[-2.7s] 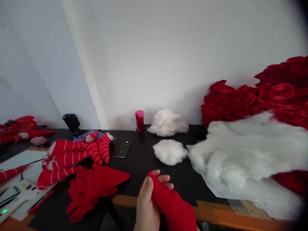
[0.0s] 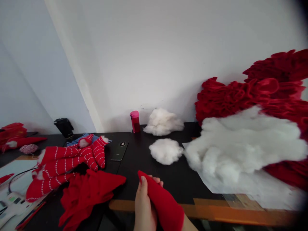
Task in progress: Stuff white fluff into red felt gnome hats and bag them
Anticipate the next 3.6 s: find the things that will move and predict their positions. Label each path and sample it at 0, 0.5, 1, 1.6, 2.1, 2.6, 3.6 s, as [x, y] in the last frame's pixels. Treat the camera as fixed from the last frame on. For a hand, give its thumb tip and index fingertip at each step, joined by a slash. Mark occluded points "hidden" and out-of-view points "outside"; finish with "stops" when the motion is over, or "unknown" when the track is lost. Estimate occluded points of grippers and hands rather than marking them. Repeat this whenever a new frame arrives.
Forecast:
red felt gnome hat: [163, 201] [158, 186] [155, 175] [155, 175] [155, 175] [155, 175] [164, 173]
small white fluff clump: [166, 151] [166, 151] [165, 144] [171, 148] stops
wad of white stuffing: hidden hidden hidden [203, 137] [187, 160] [189, 169] [167, 184]

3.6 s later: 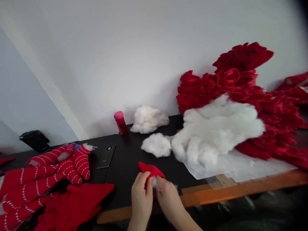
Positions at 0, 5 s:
red felt gnome hat: [152, 172] [152, 190]
left hand: [150, 178]/[154, 175] [137, 172]/[144, 170]
right hand: [153, 185]/[152, 189] [149, 193]/[137, 183]

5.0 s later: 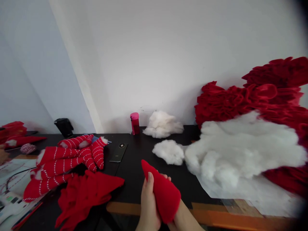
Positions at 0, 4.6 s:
left hand: [150, 171]/[156, 172] [144, 176]/[150, 173]
right hand: [160, 195]/[150, 182] [156, 211]/[153, 191]

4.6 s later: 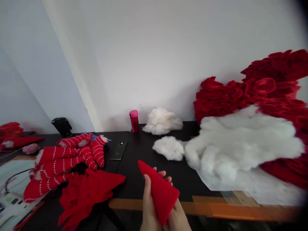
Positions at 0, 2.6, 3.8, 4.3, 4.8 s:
red felt gnome hat: [161, 192] [160, 159] [169, 167] [169, 167] [163, 170]
left hand: [145, 173]/[151, 169] [154, 148]/[160, 148] [160, 159]/[166, 154] [158, 157]/[164, 153] [159, 159]/[160, 159]
right hand: [158, 206]/[155, 187] [196, 150]/[197, 155] [173, 180]/[163, 165] [177, 177]/[163, 169] [175, 184]/[166, 177]

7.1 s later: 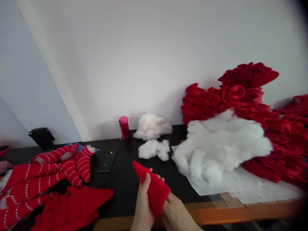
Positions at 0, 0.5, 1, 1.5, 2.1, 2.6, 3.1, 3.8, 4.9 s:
red felt gnome hat: [154, 188] [149, 188] [151, 191] [154, 194] [150, 194] [148, 193] [143, 193] [138, 186] [152, 185]
wad of white stuffing: hidden [159, 206] hidden hidden hidden hidden hidden hidden [155, 194]
left hand: [148, 173]/[149, 170] [141, 174]/[146, 170] [140, 178]/[145, 170] [142, 179]/[154, 177] [138, 180]/[148, 173] [135, 182]/[144, 172] [133, 182]/[140, 176] [141, 178]/[138, 177] [151, 190]/[151, 188]
right hand: [160, 205]/[148, 192] [168, 195]/[159, 189] [148, 210]/[141, 192] [152, 202]/[143, 183] [152, 212]/[139, 191] [147, 210]/[142, 192] [150, 211]/[139, 200] [151, 196]/[145, 187] [158, 190]/[155, 183]

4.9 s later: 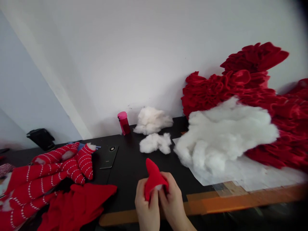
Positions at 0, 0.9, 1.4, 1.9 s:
wad of white stuffing: [158, 187] [161, 197] [163, 203] hidden
left hand: [154, 184]/[154, 181] [154, 192]/[153, 185] [150, 185]/[151, 188] [153, 193]/[154, 182]
right hand: [161, 183]/[158, 176] [168, 185]/[165, 182] [164, 184]/[162, 186] [166, 190]/[157, 172]

